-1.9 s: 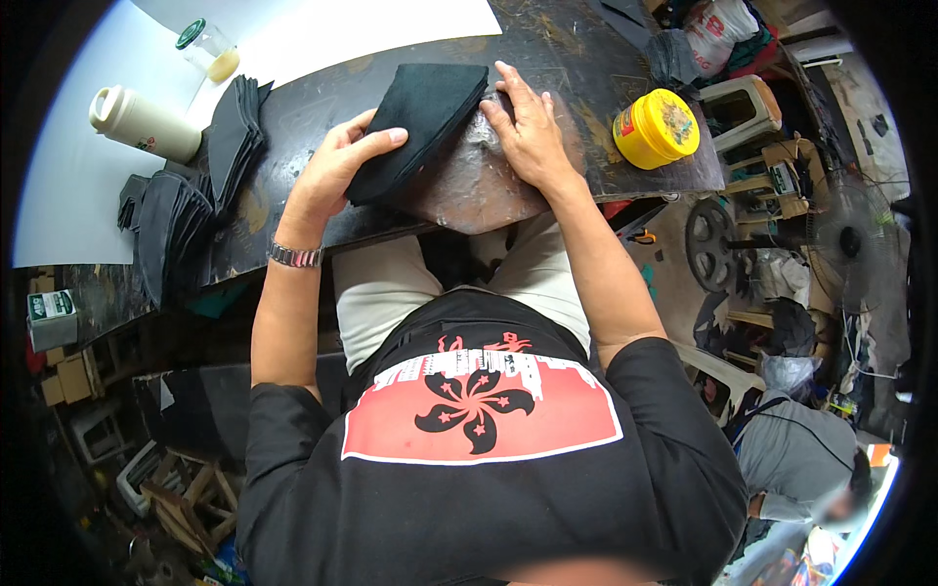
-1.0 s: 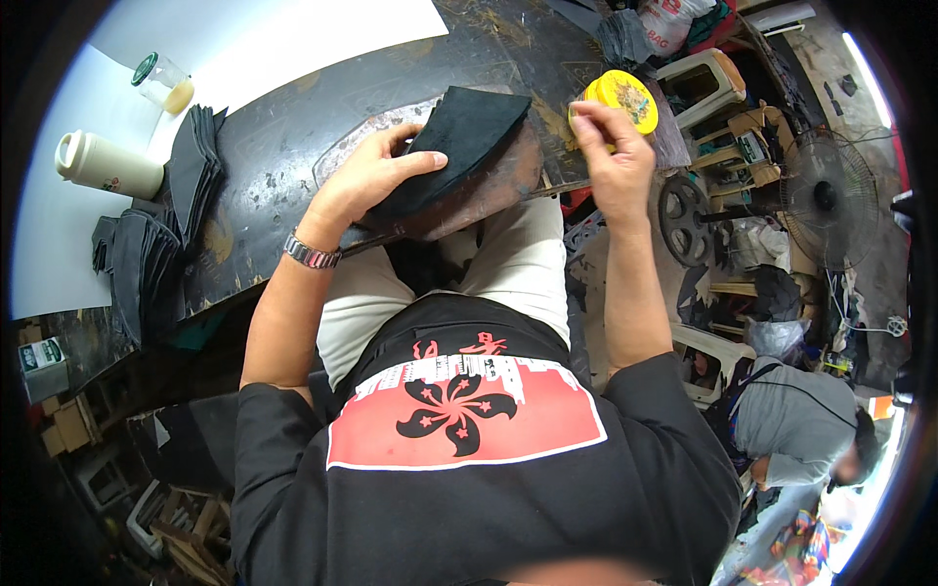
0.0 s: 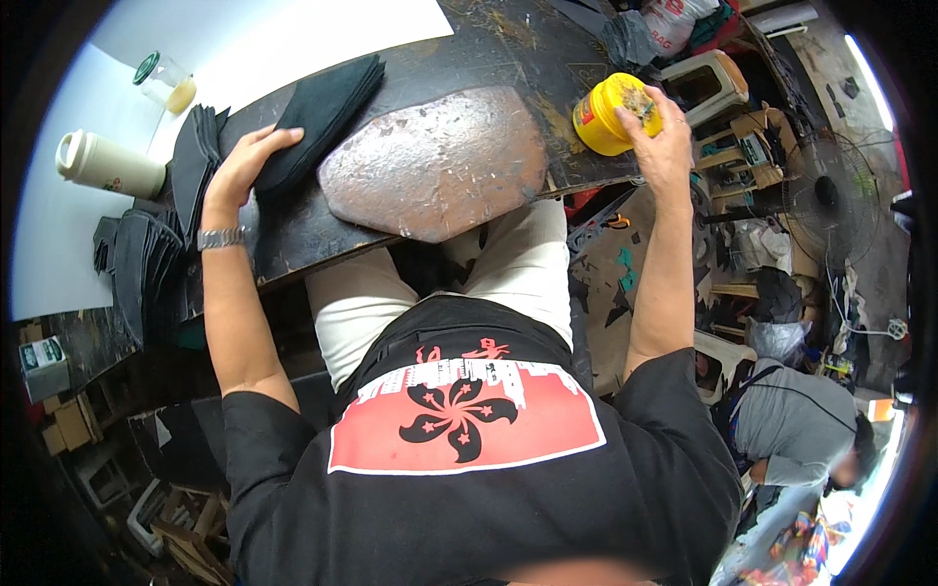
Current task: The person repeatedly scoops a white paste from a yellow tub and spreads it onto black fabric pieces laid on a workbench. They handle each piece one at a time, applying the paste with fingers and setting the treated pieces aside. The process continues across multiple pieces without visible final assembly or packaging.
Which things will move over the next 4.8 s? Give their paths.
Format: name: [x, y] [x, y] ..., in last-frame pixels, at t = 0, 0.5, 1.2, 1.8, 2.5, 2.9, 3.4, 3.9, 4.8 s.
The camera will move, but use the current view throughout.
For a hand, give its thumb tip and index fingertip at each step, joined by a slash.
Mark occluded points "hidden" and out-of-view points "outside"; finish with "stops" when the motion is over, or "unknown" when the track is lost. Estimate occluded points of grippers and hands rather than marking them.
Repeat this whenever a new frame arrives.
yellow tub lid: [633, 105] [623, 99] [620, 100] [650, 92] [632, 85] [627, 79] [644, 96] [631, 104] [641, 88]
left hand: [298, 131]/[298, 138] [438, 129]/[429, 80] [605, 157]/[590, 86] [604, 158]/[584, 86] [602, 160]/[581, 86] [606, 159]/[584, 82] [598, 132]/[593, 97] [610, 141]/[597, 84] [622, 152]/[600, 76]
right hand: [615, 109]/[644, 89] [585, 94]/[619, 65] [606, 91]/[610, 66] [668, 83]/[639, 54] [637, 75]/[619, 55] [621, 66]/[599, 53] [664, 95]/[652, 77] [618, 128]/[652, 81] [655, 92]/[643, 79]

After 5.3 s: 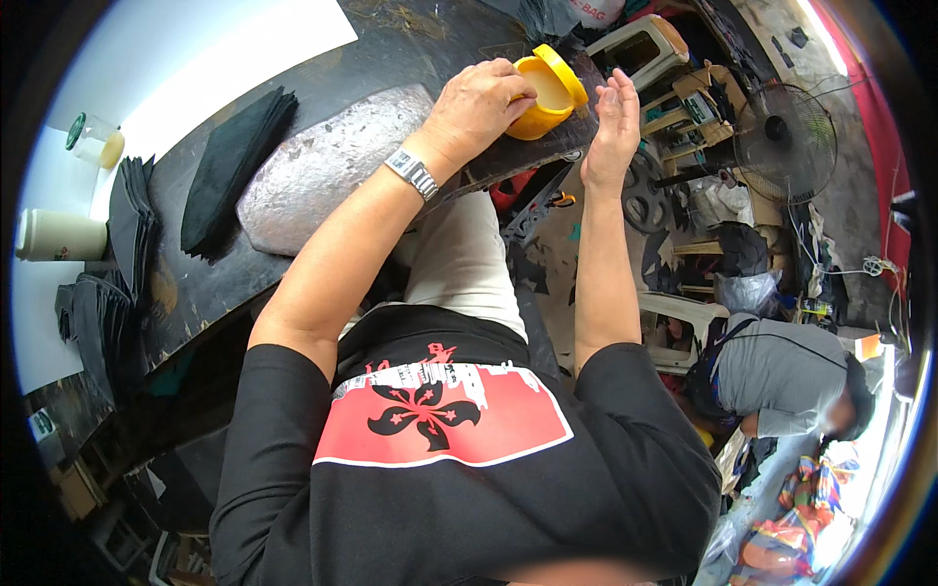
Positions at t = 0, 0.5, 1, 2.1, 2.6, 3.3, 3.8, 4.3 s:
yellow paste tub: [539, 103] [537, 101] [521, 96] stops
thin stack of black fabric pieces: hidden hidden hidden hidden hidden [241, 146] [384, 140] [383, 148]
single black fabric piece: hidden hidden hidden hidden hidden [241, 141] [384, 132] [383, 140]
left hand: [523, 101]/[528, 89] [520, 92]/[514, 84] [530, 228]/[515, 215] [400, 291]/[397, 287] [222, 167]/[209, 155] [222, 163]/[203, 153] [383, 150]/[357, 107] [382, 183]/[373, 123]
right hand: [608, 89]/[613, 70] [539, 125]/[553, 101] [550, 112]/[563, 95] [540, 121]/[560, 94] [539, 90]/[562, 96] [463, 200]/[475, 179] [538, 112]/[480, 108] [439, 105]/[468, 64]

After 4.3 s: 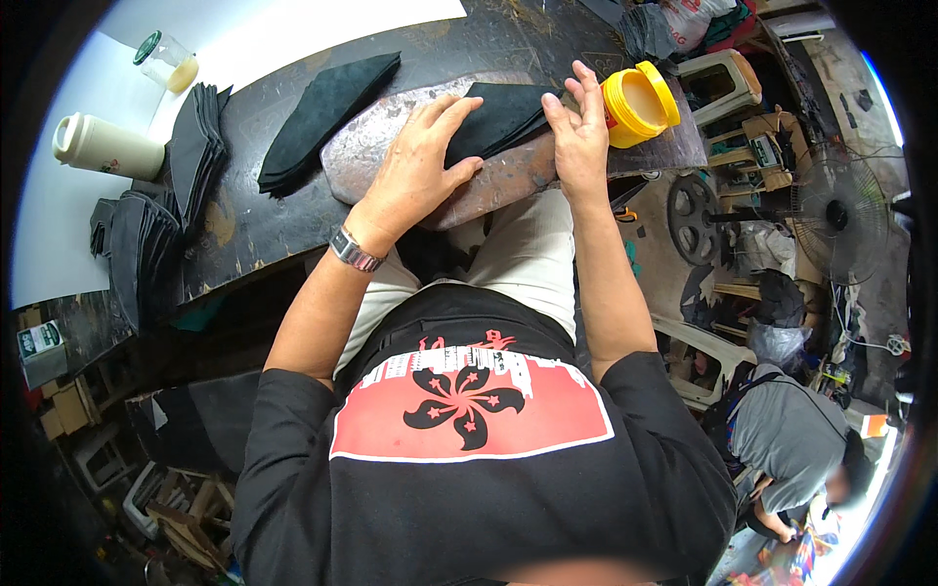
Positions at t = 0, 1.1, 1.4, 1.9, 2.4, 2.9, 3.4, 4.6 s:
thin stack of black fabric pieces: [487, 126] [474, 127] [464, 123] [448, 130] stops
single black fabric piece: [487, 119] [473, 120] [463, 116] [446, 124] stops
left hand: [476, 161]/[479, 100] [472, 160]/[478, 121] [465, 165]/[471, 131] [463, 155]/[471, 125] [448, 157]/[461, 120] [444, 157]/[456, 115] [447, 159]/[452, 114] [439, 173]/[434, 156]
right hand: [544, 98]/[576, 65] [535, 107]/[542, 46] [519, 98]/[529, 46] [506, 113]/[531, 77] [507, 114]/[535, 80] [484, 170]/[484, 130] [610, 114]/[636, 101] [479, 131]/[517, 84]

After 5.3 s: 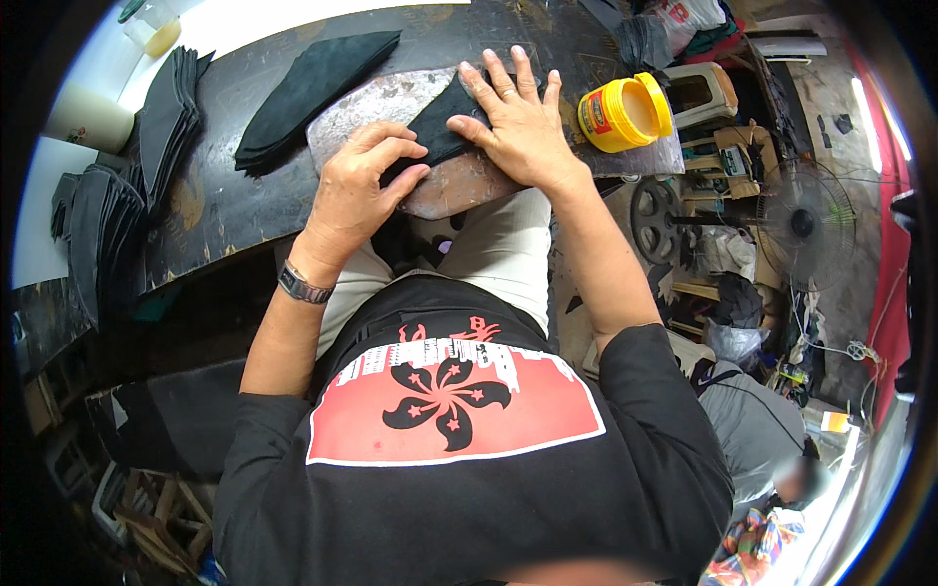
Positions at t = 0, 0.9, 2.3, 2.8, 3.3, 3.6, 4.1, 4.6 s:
single black fabric piece: [447, 116] [447, 116] [447, 116] [447, 116] [447, 116] [447, 116] [447, 116] [506, 112]
left hand: [421, 170]/[417, 152] [422, 168]/[420, 146] [422, 102]/[432, 93] [427, 105]/[432, 94] [453, 93]/[442, 74] [458, 88]/[462, 45] [456, 90]/[464, 57] [462, 93]/[481, 65]
right hand: [453, 126]/[469, 68] [463, 131]/[476, 83] [473, 150]/[465, 114] [459, 158]/[485, 99] [526, 103]/[543, 80] [514, 97]/[545, 77] [494, 126]/[510, 92] [555, 105]/[573, 81]

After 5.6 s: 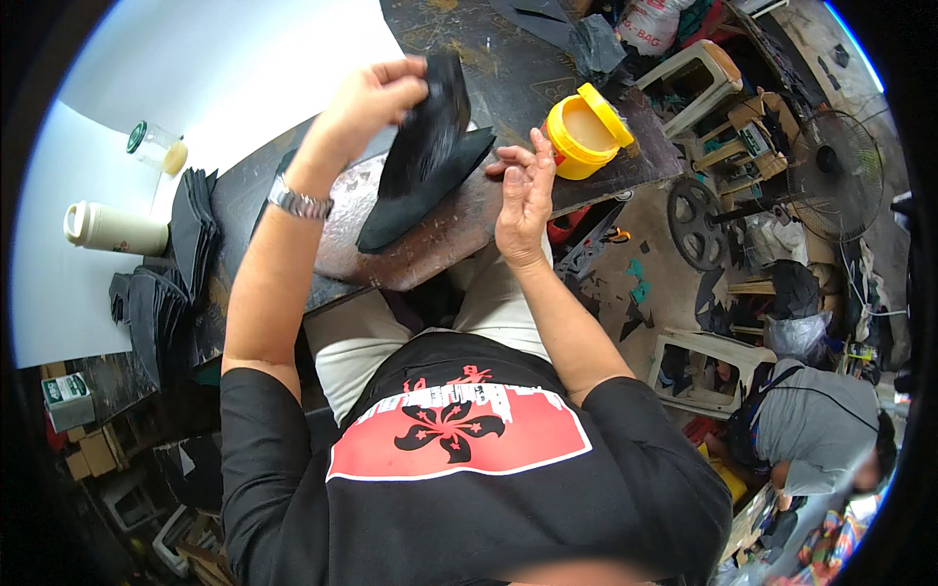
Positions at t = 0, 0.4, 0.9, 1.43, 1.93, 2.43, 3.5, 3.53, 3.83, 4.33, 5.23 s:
single black fabric piece: [428, 127] [525, 65] [535, 61] hidden hidden hidden hidden hidden hidden hidden hidden
left hand: [424, 90]/[428, 74] [520, 29]/[520, 26] [492, 60]/[489, 35] [414, 236]/[406, 199] [411, 238]/[403, 209] [413, 234]/[400, 212] [405, 246]/[393, 229] stops
right hand: [512, 167]/[533, 132] [509, 182]/[533, 144] [504, 181]/[529, 143] [559, 147]/[586, 123] [580, 146]/[604, 139] [517, 157]/[521, 139] [428, 225]/[413, 180] [429, 230]/[414, 189] [488, 148]/[476, 123] [419, 237]/[456, 176] [434, 253]/[421, 201]

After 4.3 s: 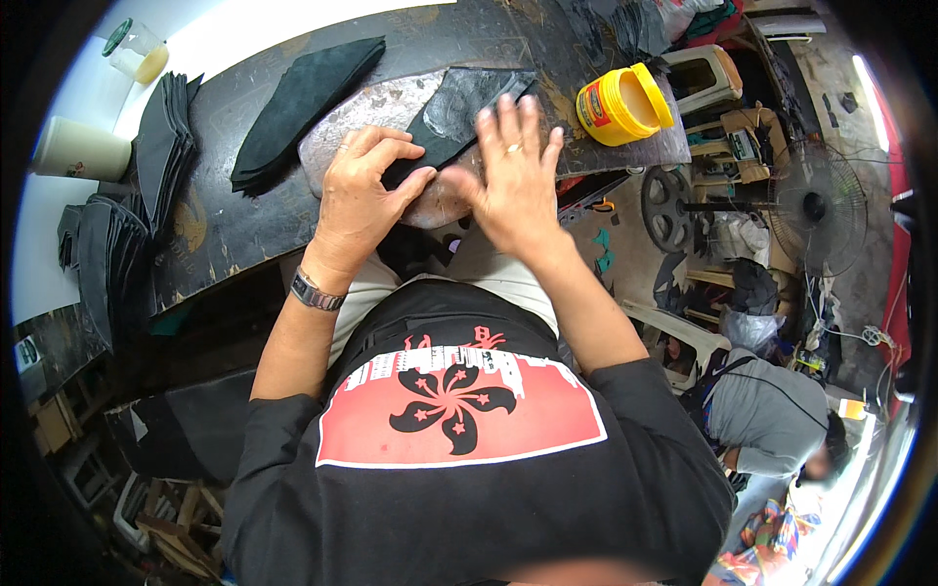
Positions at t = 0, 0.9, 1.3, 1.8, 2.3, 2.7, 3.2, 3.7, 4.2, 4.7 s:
left hand: [424, 172]/[415, 150] [425, 178]/[413, 157] [405, 192]/[397, 161] [399, 184]/[395, 166] [399, 183]/[393, 166] [394, 178]/[386, 141] [374, 146]/[403, 134] [409, 154]/[403, 139] [414, 157]/[404, 131] [411, 156]/[405, 128]
right hand: [443, 173]/[487, 116] [452, 193]/[444, 135] [441, 187]/[461, 112] [435, 175]/[448, 113] [443, 157]/[435, 109] [431, 191]/[408, 139] [422, 230]/[398, 186] [480, 154]/[452, 141] [455, 120]/[473, 63] [450, 144]/[434, 104]

